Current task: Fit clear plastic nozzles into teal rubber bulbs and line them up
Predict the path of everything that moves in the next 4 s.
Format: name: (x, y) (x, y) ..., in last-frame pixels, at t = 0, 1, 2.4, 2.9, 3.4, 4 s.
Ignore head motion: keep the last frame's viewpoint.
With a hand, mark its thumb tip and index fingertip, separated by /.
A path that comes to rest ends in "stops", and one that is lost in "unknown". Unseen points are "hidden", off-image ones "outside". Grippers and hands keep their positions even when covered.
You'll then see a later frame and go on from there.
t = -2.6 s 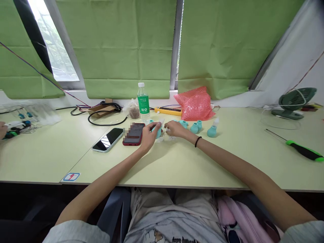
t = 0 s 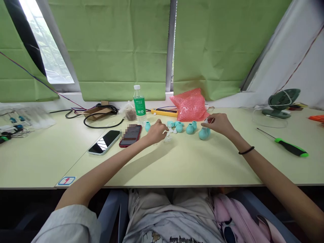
left hand: (166, 132)/(169, 131) (159, 135)/(162, 135) (168, 146)/(168, 142) stops
right hand: (202, 124)/(207, 124) (184, 130)/(181, 127) (173, 148)/(171, 144) (172, 147)/(170, 144) stops

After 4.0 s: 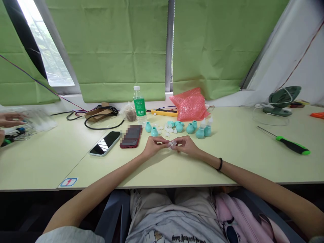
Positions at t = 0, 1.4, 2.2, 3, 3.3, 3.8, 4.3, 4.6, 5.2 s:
teal rubber bulb: (180, 128) (180, 128) (180, 128) (178, 125) (179, 126) (180, 143) (179, 145) (181, 143) (182, 146)
clear plastic nozzle: (173, 144) (174, 143) (170, 147) (166, 143) (165, 140) (164, 139) (167, 142) (166, 140) (170, 145)
left hand: (170, 145)/(171, 142) (167, 150)/(175, 142) (173, 148)/(176, 147) (171, 148)/(170, 142) (170, 144)/(169, 139) (168, 142)/(167, 136) (171, 146)/(169, 141) (168, 140)/(166, 138) (168, 144)/(170, 145)
right hand: (173, 149)/(170, 146) (173, 146)/(171, 146) (172, 149)/(169, 144) (180, 127)/(181, 125) (180, 127)/(181, 124) (176, 145)/(176, 141) (176, 147)/(174, 143) (176, 146)/(174, 141) (177, 148)/(177, 142)

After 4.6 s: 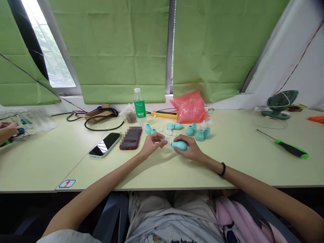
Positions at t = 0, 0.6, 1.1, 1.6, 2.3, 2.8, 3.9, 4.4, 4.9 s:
clear plastic nozzle: (166, 142) (170, 147) (171, 148) (172, 149) (172, 151) (177, 136) (178, 135) (176, 139) (175, 137)
left hand: (168, 142)/(166, 140) (168, 146)/(170, 147) (172, 149)/(172, 150) (172, 152)/(173, 149) (173, 155)/(175, 151) (160, 140)/(158, 137) (170, 138)/(172, 136) (166, 136)/(168, 134) (169, 136)/(168, 132)
right hand: (176, 148)/(174, 143) (177, 151)/(176, 145) (179, 151)/(176, 147) (176, 154)/(175, 148) (177, 158)/(176, 151) (179, 139)/(175, 139) (180, 139)/(176, 139) (177, 143)/(174, 143) (175, 143)/(175, 144)

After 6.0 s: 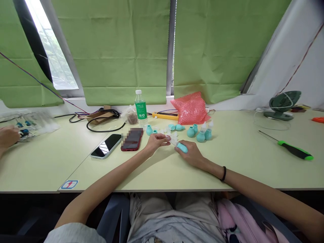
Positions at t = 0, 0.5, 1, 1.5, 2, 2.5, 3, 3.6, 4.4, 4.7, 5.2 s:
teal rubber bulb: (182, 147) (184, 151) (185, 153) (184, 154) (183, 151) (199, 142) (218, 141) stops
clear plastic nozzle: (175, 141) (175, 142) (174, 143) (174, 143) (175, 143) (197, 133) (221, 132) stops
small translucent nozzle tip: (169, 138) (170, 138) (170, 140) (170, 141) (171, 139) (196, 129) (223, 128) stops
clear plastic nozzle: hidden hidden hidden hidden hidden (174, 137) (174, 137) (174, 138) (160, 156) (164, 152) (170, 145)
left hand: (170, 139)/(170, 139) (170, 138)/(171, 139) (171, 139)/(169, 142) (171, 140)/(168, 142) (171, 139)/(170, 141) (171, 131)/(173, 130) (170, 137)/(170, 136) (168, 143)/(170, 143) (169, 144)/(170, 141) (168, 141)/(168, 139) (169, 142)/(169, 139)
right hand: (177, 148)/(177, 148) (176, 145)/(177, 150) (177, 145)/(176, 151) (176, 147)/(175, 152) (176, 147)/(179, 153) (194, 140)/(196, 138) (217, 136)/(220, 131) (176, 142)/(174, 134) (173, 146)/(169, 141) (162, 164)/(159, 161) (175, 146)/(171, 143)

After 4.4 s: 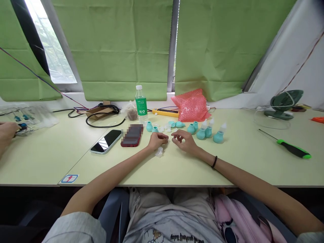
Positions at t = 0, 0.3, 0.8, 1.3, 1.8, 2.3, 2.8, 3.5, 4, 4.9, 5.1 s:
clear plastic nozzle: (159, 153) (164, 148) (169, 142) (167, 144) (168, 142) (170, 140) stops
left hand: (169, 141)/(169, 138) (168, 138)/(168, 136) (169, 138)/(169, 135) (168, 136)/(168, 134) (169, 138)/(169, 135) (169, 137)/(170, 135) (170, 138)/(169, 135) (170, 137)/(170, 135) (170, 138)/(170, 135) (170, 139)/(172, 131) (169, 140)/(172, 132)
right hand: (173, 142)/(169, 138) (162, 160)/(159, 157) (174, 143)/(171, 139) (173, 146)/(170, 144) (174, 143)/(171, 141) (175, 141)/(172, 139) (175, 143)/(172, 139) (174, 142)/(172, 139) stops

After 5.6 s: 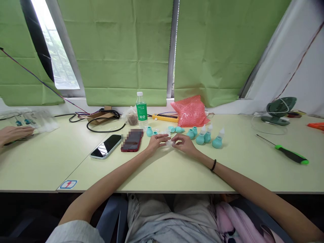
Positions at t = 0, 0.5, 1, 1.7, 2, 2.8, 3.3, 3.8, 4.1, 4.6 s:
teal rubber bulb: (179, 130) (179, 130) (179, 130) (178, 129) (177, 129) (177, 145) (176, 147) (176, 150) stops
left hand: (168, 138)/(170, 136) (170, 142)/(173, 145) (171, 144)/(173, 147) (168, 138)/(170, 142) (169, 139)/(171, 141) (168, 135)/(167, 137) (170, 139)/(168, 144) (168, 140)/(167, 145) stops
right hand: (173, 145)/(172, 142) (172, 146)/(171, 142) (173, 147)/(170, 143) (179, 131)/(176, 127) (178, 128)/(176, 124) (178, 150)/(178, 143) (178, 152)/(177, 145) (173, 152)/(171, 145) (172, 154)/(172, 145) (174, 156)/(170, 148)

